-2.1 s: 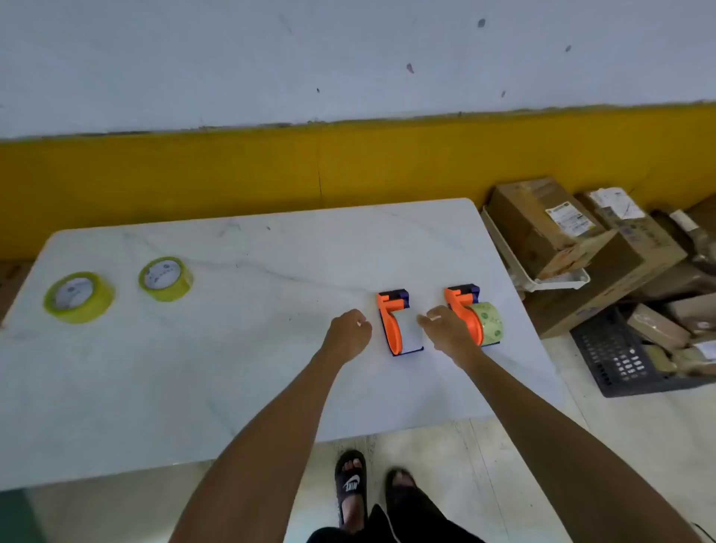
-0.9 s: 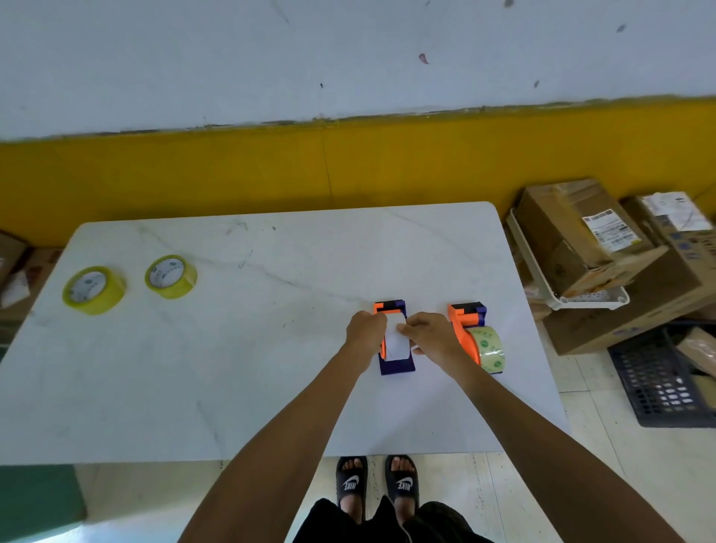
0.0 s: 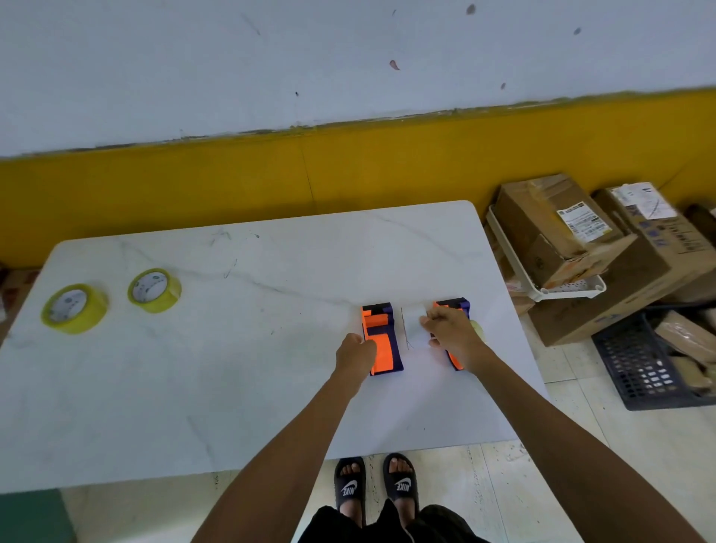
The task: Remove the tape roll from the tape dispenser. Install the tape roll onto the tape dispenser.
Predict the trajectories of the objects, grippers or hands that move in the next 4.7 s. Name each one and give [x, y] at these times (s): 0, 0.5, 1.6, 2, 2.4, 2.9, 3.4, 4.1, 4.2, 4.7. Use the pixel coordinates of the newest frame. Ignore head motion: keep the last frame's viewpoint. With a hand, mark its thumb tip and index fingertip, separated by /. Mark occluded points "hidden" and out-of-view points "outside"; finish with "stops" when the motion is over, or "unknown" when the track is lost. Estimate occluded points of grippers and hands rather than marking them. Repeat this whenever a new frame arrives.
white, nearly empty tape roll: [416, 327] [340, 301] [57, 366] [75, 341] [108, 330] [130, 336] stops
yellow tape roll: [153, 290] [153, 290] [153, 290] [153, 290] [153, 290] [153, 290] [141, 286] [148, 240] [165, 242] [301, 304]
left hand: [368, 349]/[370, 345] [319, 304]/[331, 308] [25, 375]/[26, 369] [43, 347]/[44, 352] [102, 346]/[105, 344] [120, 354]/[114, 357] [74, 307]/[92, 304] [129, 236]/[143, 244] [146, 238]/[162, 245] [297, 303]/[289, 317]
right hand: [423, 319]/[427, 325] [347, 294]/[350, 301] [35, 359]/[47, 362] [84, 332]/[76, 333] [152, 291]/[144, 285] [163, 307]/[156, 284] [137, 295]/[142, 288] [134, 223]/[155, 221] [156, 230]/[169, 227] [313, 297]/[307, 297]

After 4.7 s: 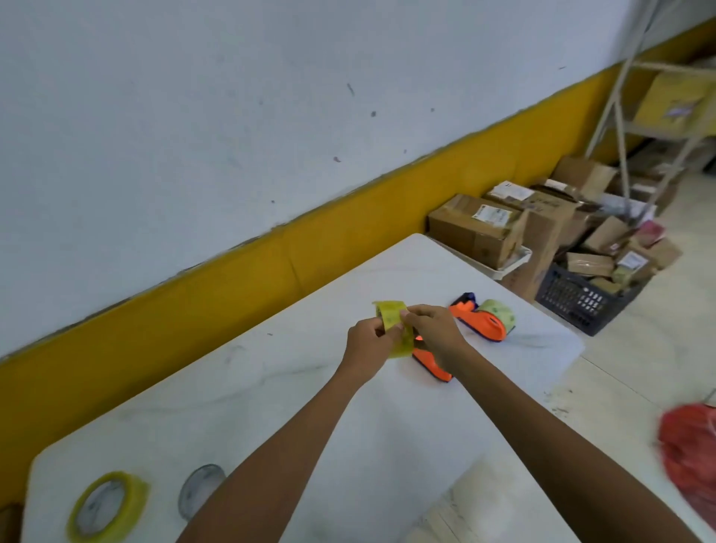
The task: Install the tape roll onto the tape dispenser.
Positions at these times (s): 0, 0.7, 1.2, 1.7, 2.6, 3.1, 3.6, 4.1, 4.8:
yellow tape roll: [395, 328] [472, 310] [455, 312] [463, 329] [446, 351] [446, 353] [446, 353] [442, 353] [438, 357]
left hand: [402, 321]/[398, 338] [476, 307]/[475, 319] [459, 309]/[457, 316] [429, 345]/[423, 341] [443, 351]/[444, 351] [438, 348]/[437, 353] [429, 336]/[438, 354] [446, 328]/[433, 356] [456, 362]/[427, 365]
right hand: [404, 315]/[396, 320] [481, 299]/[475, 307] [459, 303]/[453, 306] [462, 316]/[461, 318] [444, 338]/[444, 339] [433, 332]/[428, 338] [419, 339]/[432, 338] [417, 336]/[429, 335] [419, 307]/[422, 311]

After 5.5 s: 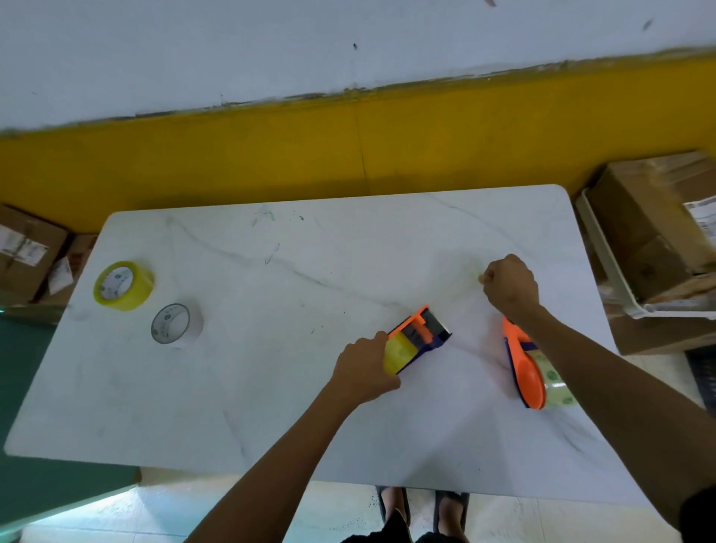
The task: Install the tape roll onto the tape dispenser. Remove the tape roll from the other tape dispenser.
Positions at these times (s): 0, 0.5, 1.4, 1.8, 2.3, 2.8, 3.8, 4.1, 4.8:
orange and blue tape dispenser: [412, 341] [424, 335] [443, 230] [432, 318] [431, 357] [435, 360] stops
orange and blue tape dispenser: [528, 363] [528, 363] [528, 363] [528, 363] [528, 363] [528, 363] [528, 363] [528, 363] [552, 370]
yellow tape roll: [397, 353] [398, 341] [416, 256] [428, 316] [430, 363] [432, 368] [422, 369] stops
left hand: [394, 381]/[382, 354] [390, 374]/[382, 351] [452, 253]/[410, 241] [456, 299]/[429, 321] [457, 357]/[427, 364] [462, 348]/[418, 349] [525, 289]/[522, 288] [545, 350]/[551, 357] [543, 367]/[553, 371]
right hand: [491, 276]/[493, 285] [494, 292]/[496, 295] [459, 259]/[436, 243] [459, 333]/[432, 333] [459, 379]/[430, 382] [470, 362]/[466, 366] [590, 317]/[578, 321] [562, 392]/[578, 382] [574, 369]/[564, 371]

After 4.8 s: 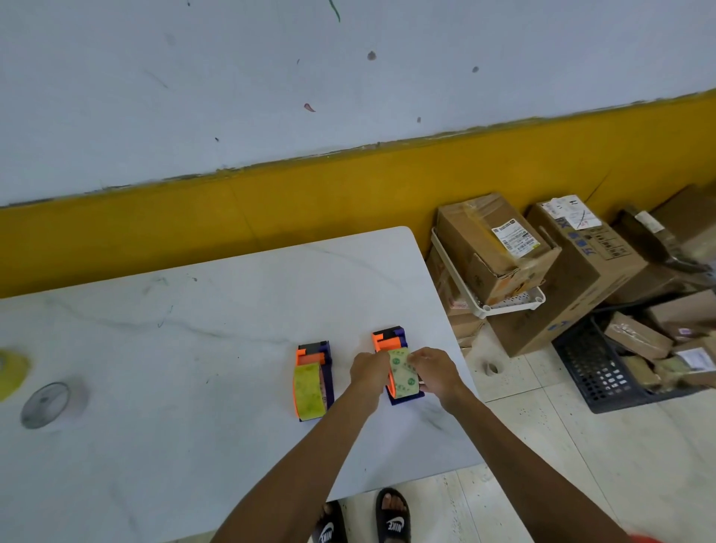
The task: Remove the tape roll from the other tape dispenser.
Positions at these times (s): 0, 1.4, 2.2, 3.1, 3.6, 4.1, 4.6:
green-patterned tape roll: [403, 372] [413, 335] [117, 431] outside outside outside outside
left hand: [384, 360]/[394, 362] [362, 348]/[369, 349] [83, 451]/[87, 450] outside outside outside outside
right hand: [411, 358]/[407, 362] [424, 329]/[424, 330] [116, 420]/[110, 422] outside outside outside outside

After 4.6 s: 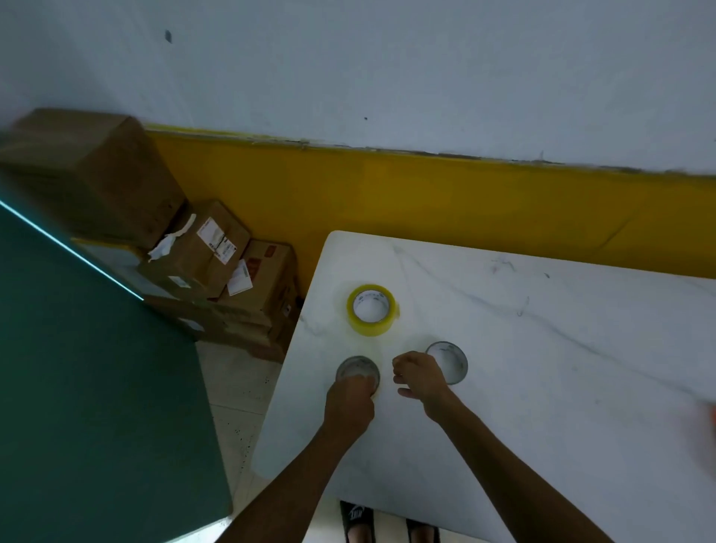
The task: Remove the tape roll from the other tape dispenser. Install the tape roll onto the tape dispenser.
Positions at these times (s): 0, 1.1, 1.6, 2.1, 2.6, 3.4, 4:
yellow tape roll: [371, 309] [371, 307] [381, 309] [460, 305] [593, 359] outside outside
left hand: [368, 393]/[368, 380] [371, 335]/[375, 322] [381, 324]/[383, 310] [451, 305]/[458, 303] [593, 355]/[599, 354] outside outside
right hand: [398, 363]/[392, 366] [442, 373]/[434, 377] [444, 358]/[435, 361] [479, 304]/[472, 307] [631, 371]/[619, 372] outside outside

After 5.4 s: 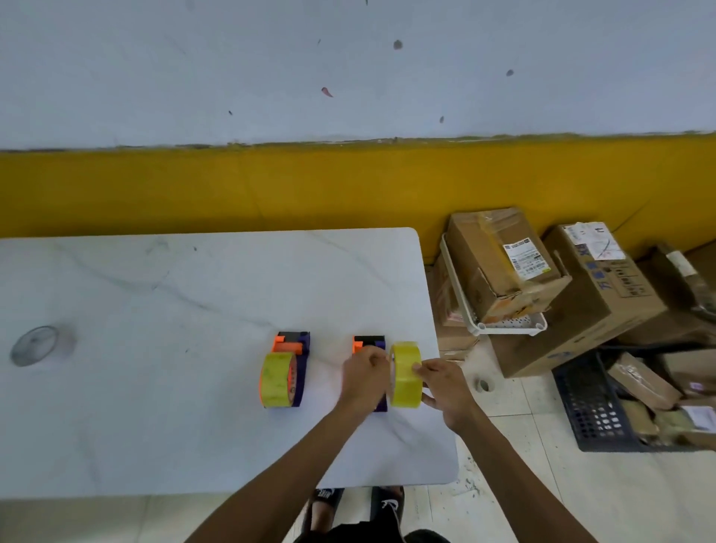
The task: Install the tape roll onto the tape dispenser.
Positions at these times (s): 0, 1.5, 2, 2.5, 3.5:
yellow tape roll: [405, 375] [366, 380] [366, 379] [365, 380] [352, 382]
left hand: [380, 361]/[392, 363] [359, 367]/[357, 378] [361, 359]/[346, 382] [362, 352]/[349, 376] [362, 401]/[334, 383]
right hand: [414, 365]/[412, 372] [365, 339]/[372, 340] [363, 344]/[370, 351] [366, 339]/[370, 344] [395, 283]/[396, 286]

